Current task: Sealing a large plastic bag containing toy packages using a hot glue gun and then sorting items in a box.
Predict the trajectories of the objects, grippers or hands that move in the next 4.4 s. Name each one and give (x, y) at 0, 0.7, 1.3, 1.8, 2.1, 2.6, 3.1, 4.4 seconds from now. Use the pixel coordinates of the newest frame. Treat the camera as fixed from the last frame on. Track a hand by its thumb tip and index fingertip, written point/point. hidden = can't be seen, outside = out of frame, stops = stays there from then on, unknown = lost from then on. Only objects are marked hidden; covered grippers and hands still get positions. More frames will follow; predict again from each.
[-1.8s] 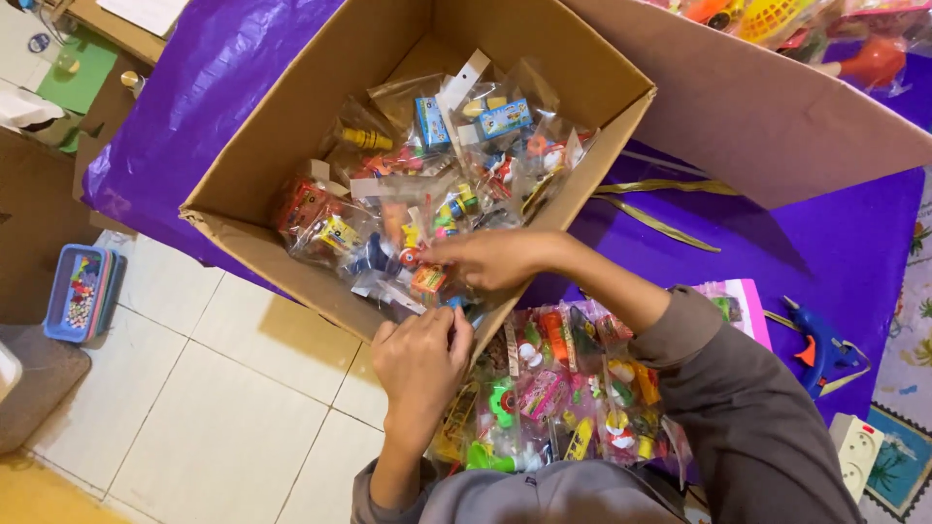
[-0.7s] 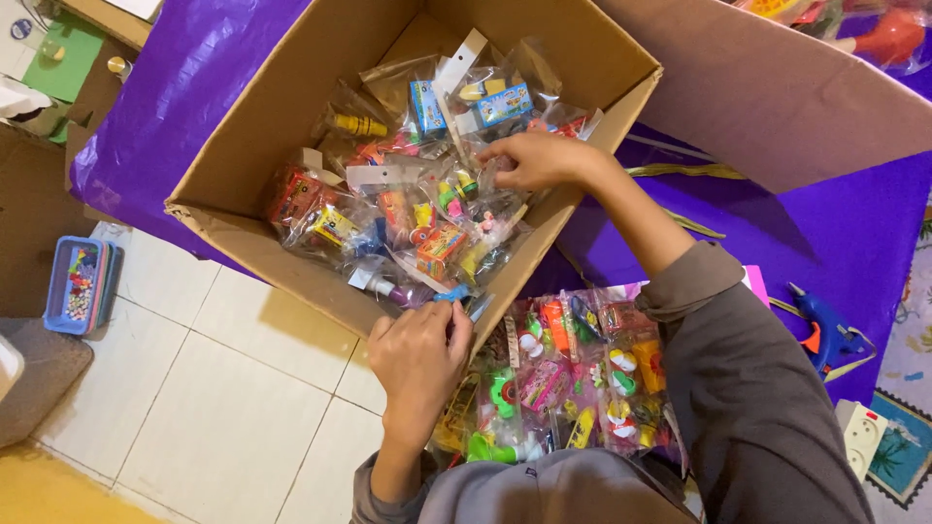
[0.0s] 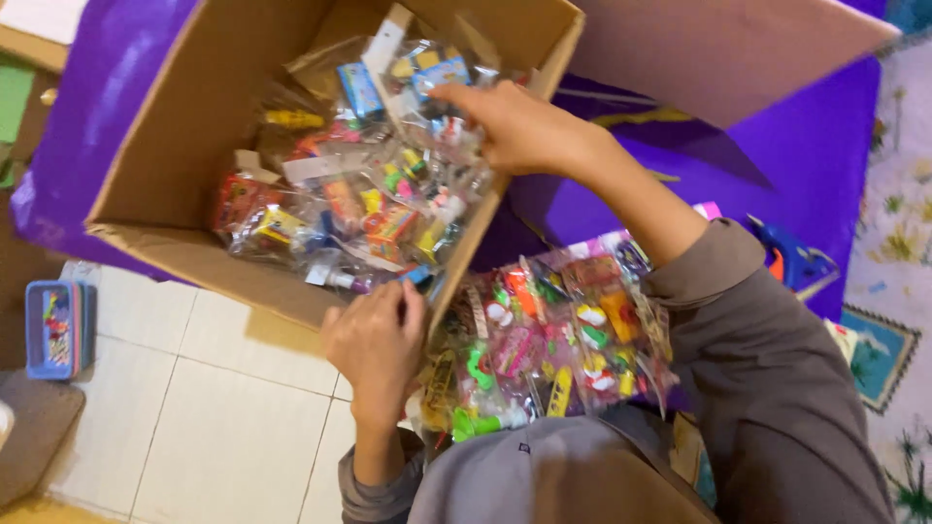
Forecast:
bagged yellow toy skateboard: (463, 143) (617, 302) (643, 317) (734, 205) (598, 180) (409, 172) stops
left hand: (404, 282)/(404, 313) (613, 352)/(609, 281) (665, 334)/(672, 313) (541, 272)/(548, 255) (425, 264)/(433, 245) (397, 276)/(400, 232) (411, 275)/(415, 248) (425, 269)/(421, 252)
right hand: (502, 140)/(430, 93) (705, 287)/(670, 268) (697, 358)/(672, 310) (787, 254)/(811, 208) (651, 221)/(656, 193) (434, 151)/(433, 137) (481, 143)/(476, 112) (470, 171)/(454, 145)

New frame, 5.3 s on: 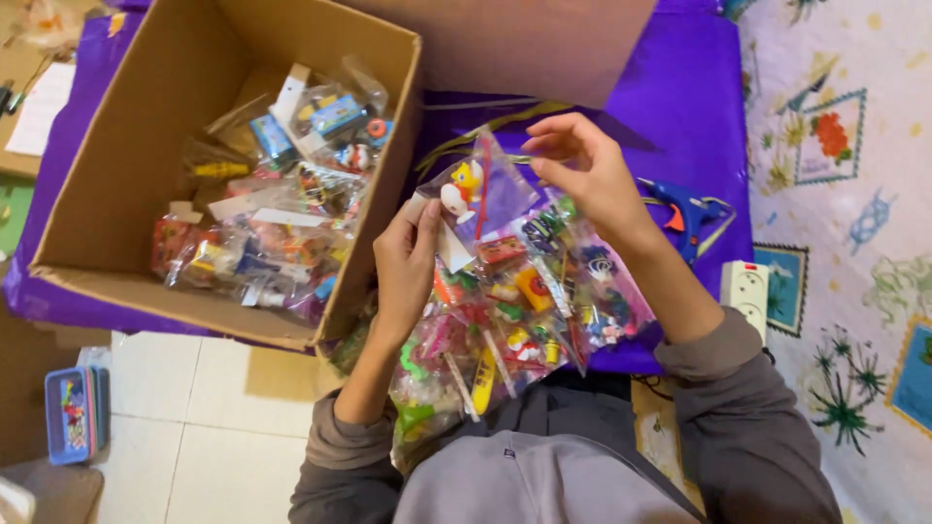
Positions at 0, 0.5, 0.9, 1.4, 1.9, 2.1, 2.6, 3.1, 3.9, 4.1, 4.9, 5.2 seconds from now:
bagged white, yellow and red toy: (466, 196) (565, 212) (588, 247) (552, 206) (550, 221) (559, 227) (586, 270) (586, 290) (590, 297) stops
blue hot glue gun: (684, 211) (684, 211) (684, 211) (684, 211) (679, 204) (683, 203) (691, 227) (659, 242) (649, 244) stops
left hand: (434, 205)/(446, 212) (563, 234)/(562, 216) (595, 251)/(590, 242) (553, 182)/(551, 191) (556, 200)/(545, 202) (563, 203)/(554, 204) (595, 250)/(593, 234) (608, 262)/(597, 246) (594, 272)/(589, 253) (594, 275)/(589, 241) stops
right hand: (530, 163)/(533, 128) (578, 239)/(577, 204) (608, 267)/(594, 257) (700, 254)/(705, 251) (665, 231)/(694, 226) (674, 231)/(688, 227) (674, 271)/(689, 236) (643, 256)/(656, 256) (636, 262)/(643, 261) stops

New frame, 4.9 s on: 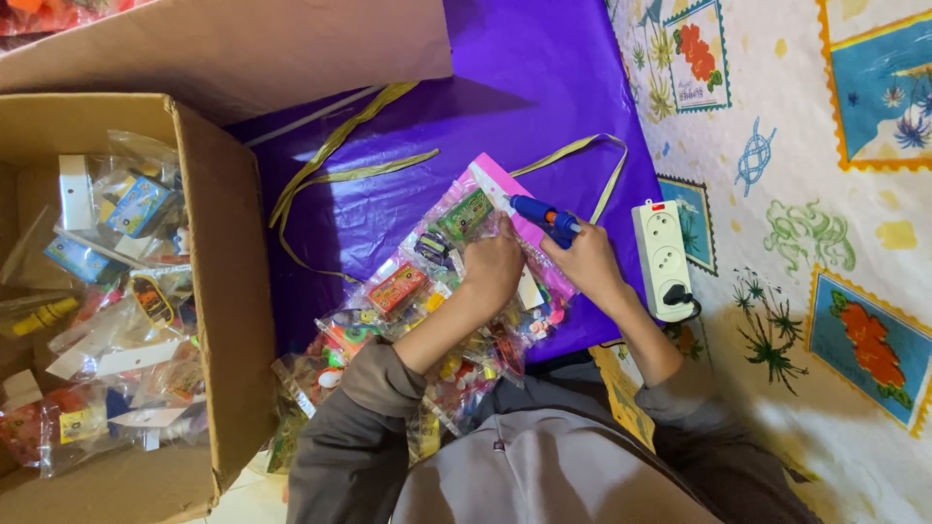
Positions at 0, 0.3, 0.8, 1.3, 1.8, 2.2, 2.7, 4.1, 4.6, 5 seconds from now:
bagged white, yellow and red toy: (521, 294) (523, 293) (523, 291) (524, 291) (525, 292) (525, 291) (525, 267) (512, 240) stops
blue hot glue gun: (550, 220) (552, 219) (551, 218) (554, 220) (555, 219) (552, 215) (574, 226) (539, 198) stops
left hand: (513, 266)/(500, 223) (511, 262)/(500, 223) (510, 262)/(500, 223) (513, 267)/(500, 224) (512, 258)/(500, 223) (512, 257)/(501, 224) (525, 242)/(515, 233) (517, 227)/(507, 228) (520, 230)/(507, 226) (520, 235)/(505, 226)
right hand: (543, 242)/(556, 236) (548, 241)/(559, 236) (546, 239)/(560, 240) (547, 242)/(563, 243) (549, 242)/(569, 246) (542, 235)/(567, 245) (548, 262)/(558, 249) (531, 229)/(542, 209) stops

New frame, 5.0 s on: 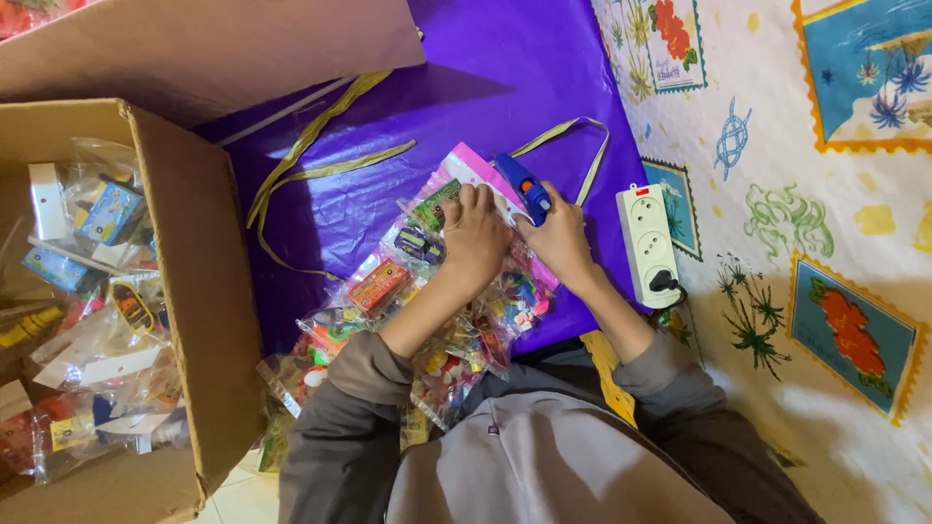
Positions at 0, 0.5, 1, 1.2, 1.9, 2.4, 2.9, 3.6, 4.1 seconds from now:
bagged white, yellow and red toy: (497, 230) (502, 227) (508, 229) (510, 229) (472, 216) (472, 211) (472, 211) (476, 216) (508, 226)
blue hot glue gun: (524, 188) (549, 191) (579, 212) (597, 228) (560, 229) (545, 219) (544, 220) (550, 223) (593, 240)
left hand: (504, 224)/(489, 215) (498, 223)/(492, 200) (507, 231)/(503, 218) (505, 228)/(503, 216) (504, 194)/(499, 205) (502, 194)/(498, 202) (501, 192)/(497, 201) (505, 199)/(500, 207) (514, 243)/(501, 201)
right hand: (515, 222)/(531, 196) (535, 209)/(543, 198) (562, 232)/(566, 241) (578, 245)/(584, 262) (553, 250)/(568, 260) (537, 238)/(553, 233) (543, 241)/(553, 242) (547, 243)/(559, 246) (579, 256)/(592, 262)

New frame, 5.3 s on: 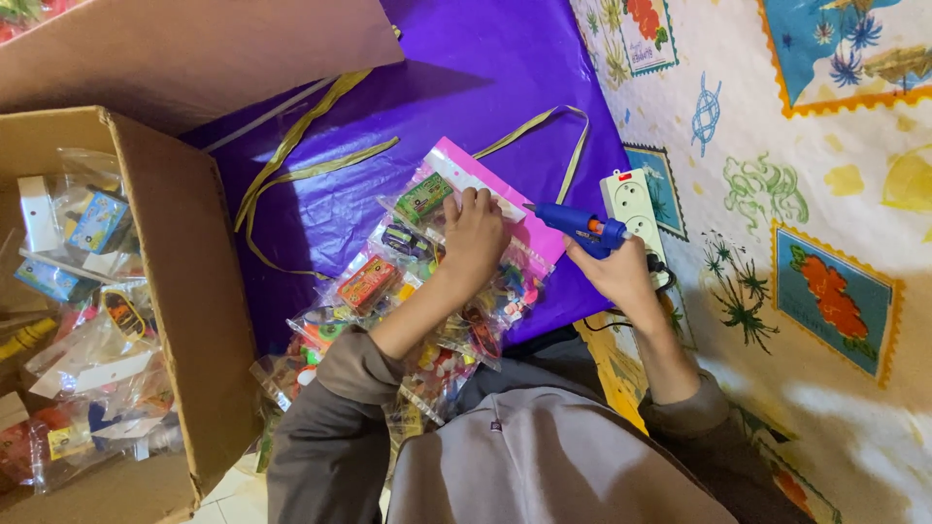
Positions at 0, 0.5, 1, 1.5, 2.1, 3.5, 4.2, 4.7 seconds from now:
bagged white, yellow and red toy: (498, 221) (488, 204) (488, 204) (489, 203) (489, 220) stops
blue hot glue gun: (581, 227) (555, 230) (542, 223) (544, 223) (561, 225) (579, 235) (560, 244) (547, 237)
left hand: (498, 223)/(491, 215) (496, 193)/(485, 204) (498, 192)/(485, 205) (497, 201)/(486, 207) (505, 217)/(494, 208) (498, 222)/(495, 222) (497, 218)/(490, 221) (497, 214)/(490, 218)
right hand: (567, 242)/(578, 249) (544, 249)/(562, 252) (535, 240)/(549, 241) (541, 242)/(554, 242) (557, 247)/(572, 255) (569, 252)/(579, 252) (547, 260)/(565, 264) (534, 250)/(551, 246)

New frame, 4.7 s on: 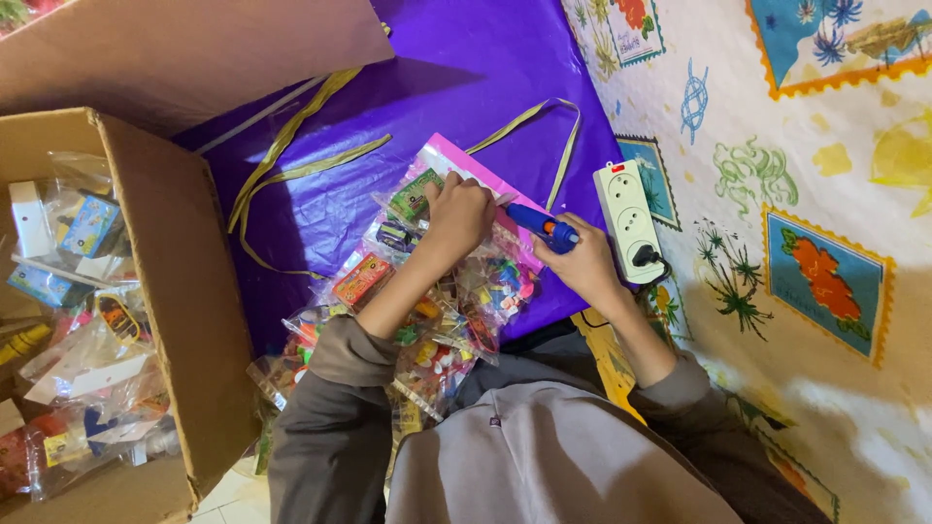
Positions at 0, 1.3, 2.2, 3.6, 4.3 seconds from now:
blue hot glue gun: (543, 229) (546, 231) (568, 237) (556, 239) (551, 232)
left hand: (492, 208)/(486, 213) (494, 214)/(488, 211) (494, 222)/(503, 205) (499, 219)/(501, 219) (497, 217)/(499, 217)
right hand: (530, 242)/(547, 237) (533, 246)/(554, 238) (555, 249)/(572, 247) (542, 254)/(559, 251) (539, 248)/(556, 242)

